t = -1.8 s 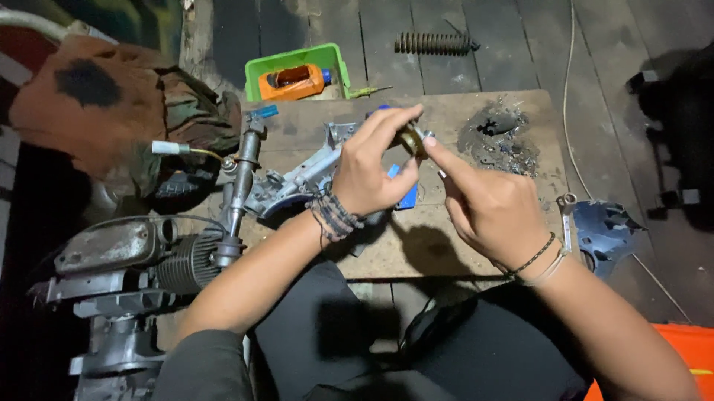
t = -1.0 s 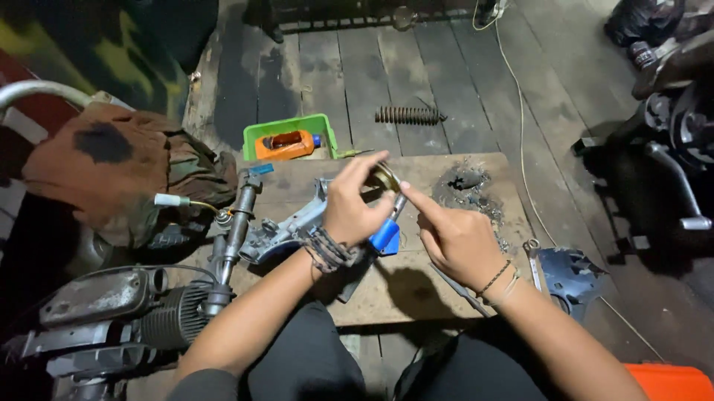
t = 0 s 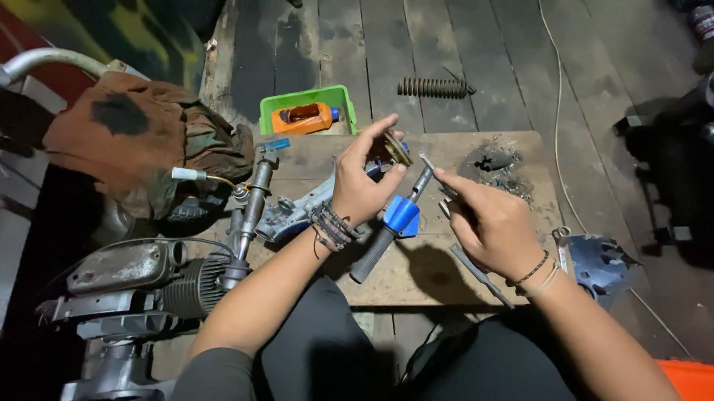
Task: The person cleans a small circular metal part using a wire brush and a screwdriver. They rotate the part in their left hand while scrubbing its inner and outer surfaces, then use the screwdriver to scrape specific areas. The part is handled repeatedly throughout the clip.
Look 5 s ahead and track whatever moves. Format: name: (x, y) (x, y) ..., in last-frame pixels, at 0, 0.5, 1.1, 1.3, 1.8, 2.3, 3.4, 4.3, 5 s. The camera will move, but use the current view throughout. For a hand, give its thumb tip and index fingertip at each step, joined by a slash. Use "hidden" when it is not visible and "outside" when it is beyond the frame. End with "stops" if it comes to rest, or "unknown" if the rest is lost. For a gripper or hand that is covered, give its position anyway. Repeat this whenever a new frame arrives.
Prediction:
round brass metal part: (396, 148) (399, 151) (406, 159) (403, 158) (394, 145) (397, 145) (395, 145) (406, 155) (396, 145)
left hand: (398, 165)/(394, 117) (402, 167)/(398, 130) (413, 174)/(409, 136) (407, 170)/(406, 133) (398, 160)/(393, 121) (401, 162)/(396, 121) (400, 162)/(395, 123) (411, 169)/(409, 130) (399, 161)/(395, 121)
right hand: (457, 206)/(435, 173) (454, 202)/(429, 176) (458, 200)/(429, 170) (457, 201)/(426, 172) stops

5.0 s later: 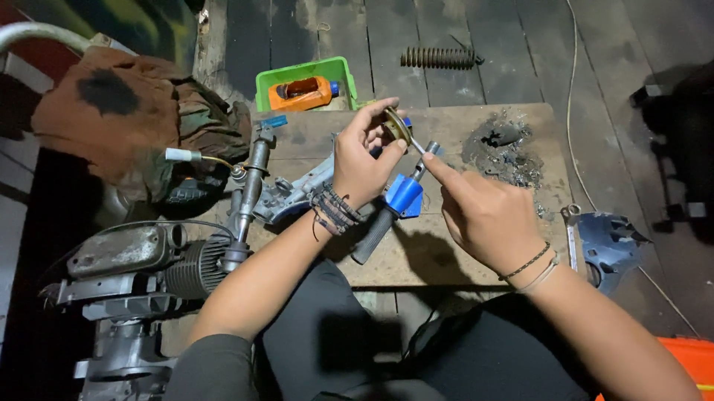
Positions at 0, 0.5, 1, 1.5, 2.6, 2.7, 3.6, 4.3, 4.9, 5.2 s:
round brass metal part: (396, 127) (411, 141) (405, 142) (395, 136) (398, 129) (399, 130) (395, 128) (405, 138) (416, 145) (402, 128)
left hand: (399, 144)/(394, 100) (416, 158)/(417, 114) (412, 161)/(407, 115) (403, 152)/(400, 106) (402, 148)/(397, 100) (402, 149)/(401, 101) (397, 146)/(398, 100) (405, 154)/(410, 109) (418, 164)/(427, 120) (403, 147)/(406, 98)

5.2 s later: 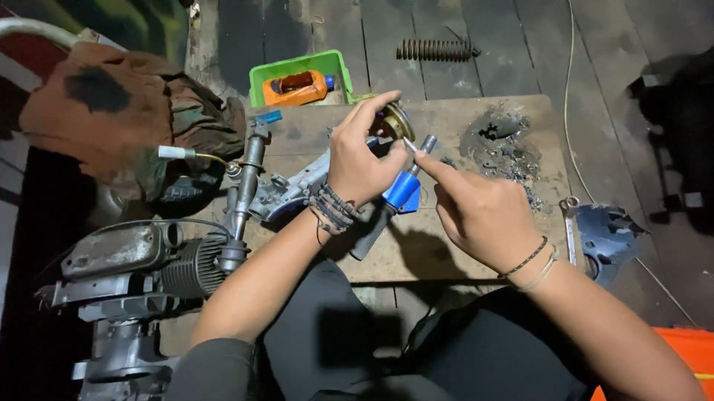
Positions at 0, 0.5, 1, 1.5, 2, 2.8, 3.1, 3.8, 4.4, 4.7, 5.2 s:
round brass metal part: (395, 123) (389, 123) (397, 132) (399, 135) (387, 124) (406, 145) (409, 144) (401, 144) (386, 127) stops
metal screwdriver: (411, 147) (429, 171) (415, 142) (413, 137) (408, 143) (412, 132) (414, 130) (410, 137) (408, 146) stops
left hand: (397, 143)/(399, 92) (393, 139)/(390, 94) (400, 147)/(396, 101) (407, 153)/(403, 108) (391, 140)/(384, 96) (410, 163)/(413, 114) (411, 165)/(417, 116) (405, 163)/(405, 118) (390, 144)/(385, 95) (388, 141)/(385, 96) (392, 145)/(388, 98)
right hand: (446, 189)/(416, 159) (446, 188)/(422, 153) (450, 190)/(418, 144) (449, 177)/(417, 139) (448, 185)/(411, 147) (450, 179)/(415, 139) (447, 182)/(417, 140) (445, 186)/(415, 145) stops

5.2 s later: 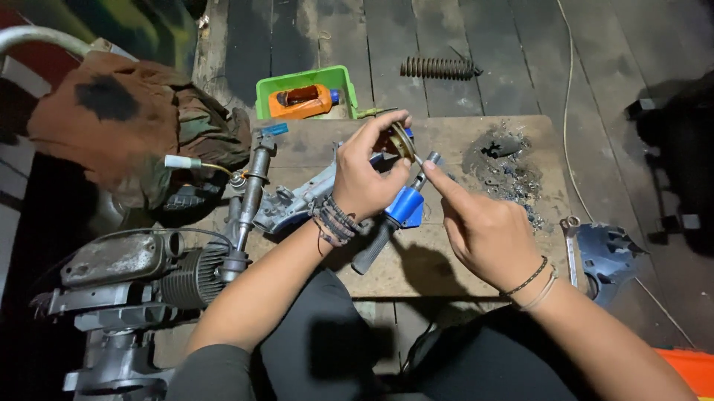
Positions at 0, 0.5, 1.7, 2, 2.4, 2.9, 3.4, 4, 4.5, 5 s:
round brass metal part: (400, 141) (409, 153) (406, 158) (402, 147) (393, 143) (409, 158) (410, 156) (401, 144) (399, 143) (409, 156)
left hand: (404, 159)/(403, 113) (411, 169)/(413, 124) (410, 175)/(412, 132) (406, 163)/(406, 121) (396, 156)/(393, 110) (413, 172)/(419, 129) (407, 170)/(412, 124) (403, 162)/(402, 114) (401, 161)/(398, 114) (415, 174)/(416, 130)

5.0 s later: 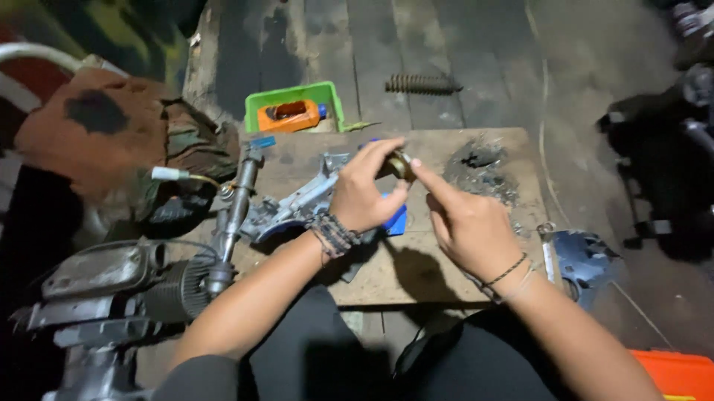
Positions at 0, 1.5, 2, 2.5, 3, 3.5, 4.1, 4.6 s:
round brass metal part: (397, 165) (380, 146) (385, 152) (387, 158) (384, 177) (394, 194) (425, 173) (409, 144)
metal screwdriver: (407, 159) (407, 171) (400, 168) (399, 177) (510, 185) (507, 231) (454, 220) (471, 219)
small dark wire brush: hidden hidden hidden hidden (491, 219) (491, 219) (471, 205) (455, 195)
left hand: (403, 182)/(404, 141) (385, 162)/(377, 119) (389, 168)/(388, 124) (390, 171)/(391, 131) (380, 190)/(389, 158) (390, 207)/(399, 166) (427, 189)/(425, 158) (409, 161)/(408, 126)
right hand: (437, 208)/(416, 169) (439, 211)/(412, 170) (434, 209)/(407, 172) (433, 208)/(408, 171) (512, 192)/(515, 171) (505, 224)/(505, 207) (461, 214)/(468, 209) (462, 202)/(473, 194)

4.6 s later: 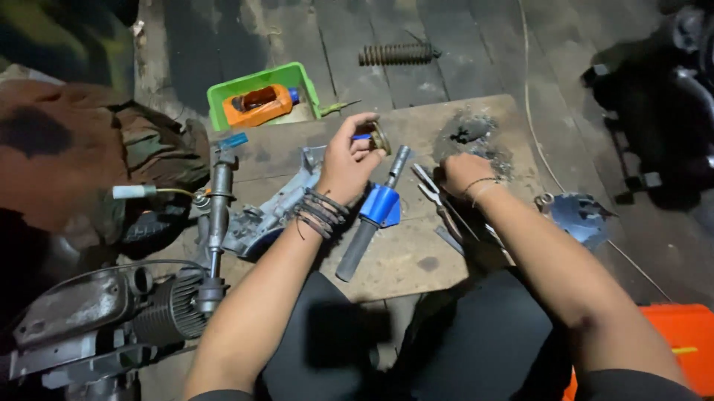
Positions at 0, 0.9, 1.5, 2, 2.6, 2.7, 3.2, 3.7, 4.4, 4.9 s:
round brass metal part: (379, 138) (380, 145) (367, 144) (378, 148) (382, 156) (380, 159) (373, 152) (376, 153) (379, 161) (372, 157)
small dark wire brush: (440, 175) (432, 147) (433, 158) (427, 154) (430, 154) (423, 157) (434, 148) (437, 152) (419, 156) (417, 152)
left hand: (381, 155)/(376, 119) (387, 159)/(371, 123) (371, 159)/(356, 125) (383, 159)/(369, 127) (389, 167)/(372, 145) (388, 170)/(374, 147) (383, 162)/(365, 140) (385, 162)/(368, 143) (388, 172)/(372, 152) (383, 168)/(365, 149)
right hand: (444, 185)/(454, 175) (433, 164)/(442, 150) (443, 171)/(443, 161) (434, 168)/(427, 156) (437, 164)/(428, 157) (434, 167)/(423, 158) (448, 158)/(437, 152) (454, 160)/(442, 158) (432, 167)/(427, 160) (426, 164)/(421, 158)

